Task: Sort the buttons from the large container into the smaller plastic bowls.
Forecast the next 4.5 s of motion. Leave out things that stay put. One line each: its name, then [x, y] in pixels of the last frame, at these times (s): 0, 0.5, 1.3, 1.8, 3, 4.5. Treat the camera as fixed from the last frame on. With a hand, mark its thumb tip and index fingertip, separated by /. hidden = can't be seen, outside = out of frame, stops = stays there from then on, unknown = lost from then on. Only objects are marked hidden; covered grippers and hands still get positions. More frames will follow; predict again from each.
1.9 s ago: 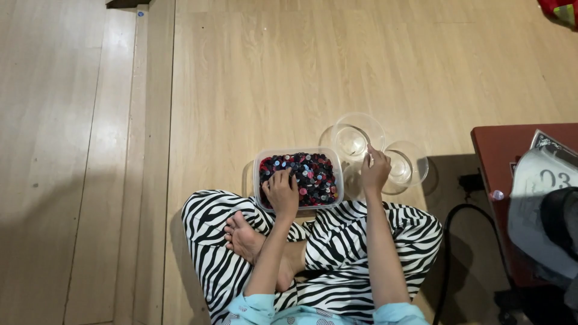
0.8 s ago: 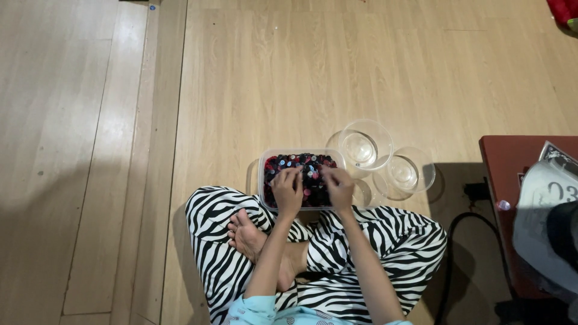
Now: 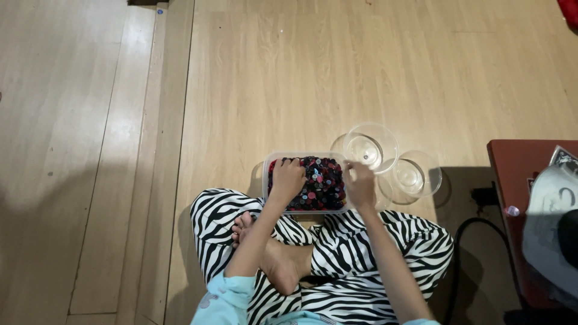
small black button: hidden [314, 182] [375, 159] [363, 167] stops
small black button: hidden hidden hidden [315, 179] [368, 163] [346, 153]
right hand: [344, 169]/[343, 165] [312, 182]/[312, 182] [376, 163]/[380, 155] [326, 173]/[326, 170] [364, 165]/[369, 162] [314, 181]/[314, 178]

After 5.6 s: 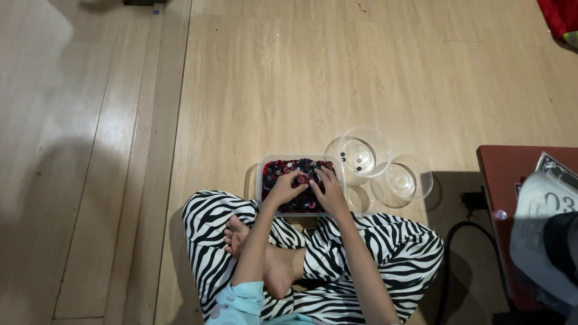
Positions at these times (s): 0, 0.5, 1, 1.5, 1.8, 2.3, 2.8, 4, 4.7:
small gray button: hidden hidden hidden hidden hidden [315, 179] [360, 167] [353, 169] [353, 169]
light blue button: hidden hidden hidden hidden hidden hidden hidden [337, 170] [406, 182]
left hand: [308, 186]/[308, 176] [294, 172]/[295, 168] [307, 187]/[306, 182] [307, 179]/[302, 180] [309, 183]/[303, 183] [310, 177]/[305, 179] [303, 181]/[297, 178] [301, 177]/[299, 174] [302, 179]/[297, 178]
right hand: [311, 181]/[314, 170] [320, 178]/[317, 171] [321, 177]/[316, 172] [319, 177]/[316, 173] [312, 180]/[312, 173] [313, 179]/[314, 178] [357, 164]/[357, 165] [332, 170]/[332, 171] [396, 177]/[415, 179]

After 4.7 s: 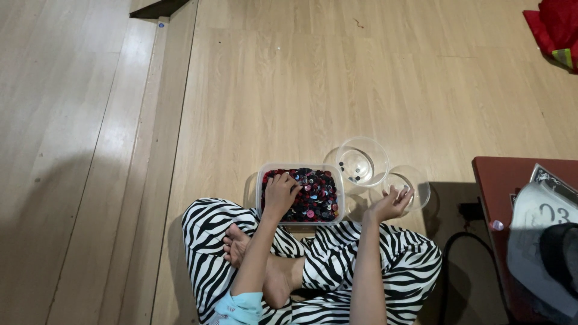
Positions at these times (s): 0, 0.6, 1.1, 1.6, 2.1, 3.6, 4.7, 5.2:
large black button: hidden hidden hidden hidden hidden [363, 199] [348, 197] [348, 197]
left hand: [301, 187]/[295, 187] [308, 181]/[307, 186] [306, 185]/[307, 186] [294, 182]/[291, 185] [292, 192]/[293, 191] [294, 185]/[293, 184] stops
right hand: [393, 187]/[411, 189] [310, 186]/[310, 182] [303, 192]/[308, 184] [339, 178]/[340, 179] [365, 180]/[369, 176] [360, 197]/[360, 200] [364, 206]/[377, 199] [375, 207]/[385, 202]

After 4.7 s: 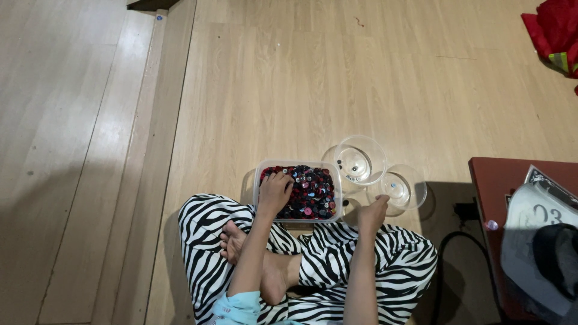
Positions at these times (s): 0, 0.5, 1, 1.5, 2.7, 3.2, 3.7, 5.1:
large black button: hidden hidden hidden [296, 201] [352, 210] stops
left hand: [292, 184]/[292, 183] [291, 185]/[290, 183] [306, 198]/[302, 195] [291, 190]/[290, 186] [303, 188]/[298, 187] [284, 178]/[286, 177] [288, 186]/[287, 181] [288, 182]/[291, 179]
right hand: [362, 206]/[376, 198] [373, 206]/[382, 201] [338, 191]/[339, 184] [290, 218]/[290, 213] [309, 191]/[309, 188] [359, 192]/[360, 191] [328, 189]/[329, 185] [333, 183]/[336, 183]

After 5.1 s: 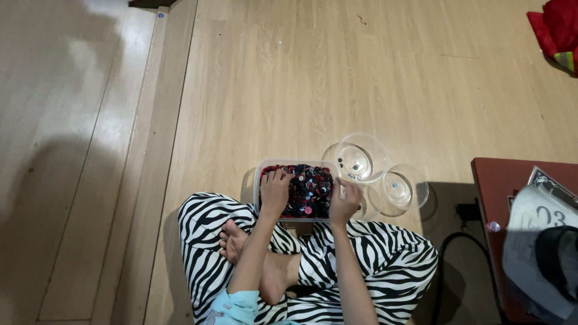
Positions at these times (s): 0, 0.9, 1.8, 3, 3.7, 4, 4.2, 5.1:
left hand: [289, 180]/[292, 176] [312, 187]/[308, 176] [293, 177]/[291, 178] [301, 189]/[298, 186] [306, 183]/[303, 183] [309, 185]/[303, 184] [285, 176]/[286, 177] [289, 182]/[288, 179]
right hand: [335, 181]/[337, 181] [351, 191]/[356, 184] [324, 181]/[326, 180] [345, 186]/[349, 189] [311, 187]/[315, 179] [314, 185]/[313, 181] [334, 183]/[335, 180] [362, 192]/[365, 188]

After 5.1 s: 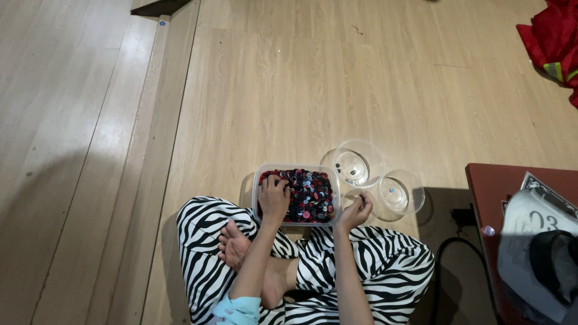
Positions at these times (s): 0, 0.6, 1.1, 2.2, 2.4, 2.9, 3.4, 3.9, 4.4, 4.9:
purple button: hidden hidden hidden [300, 187] [301, 188] [353, 191] hidden hidden hidden hidden
left hand: [287, 187]/[286, 184] [301, 189]/[302, 175] [303, 194]/[305, 180] [302, 190]/[293, 187] [302, 190]/[299, 183] [292, 188]/[293, 181] [289, 186]/[292, 175] [306, 202]/[306, 199] [301, 195]/[299, 195] [288, 189]/[289, 191]
right hand: [359, 197]/[362, 193] [355, 199]/[358, 193] [351, 198]/[354, 192] [314, 189]/[306, 183] [306, 191]/[305, 188] [350, 190]/[350, 192] [344, 196]/[346, 192] [327, 200]/[320, 192] [316, 195]/[317, 193] [359, 198]/[364, 196]

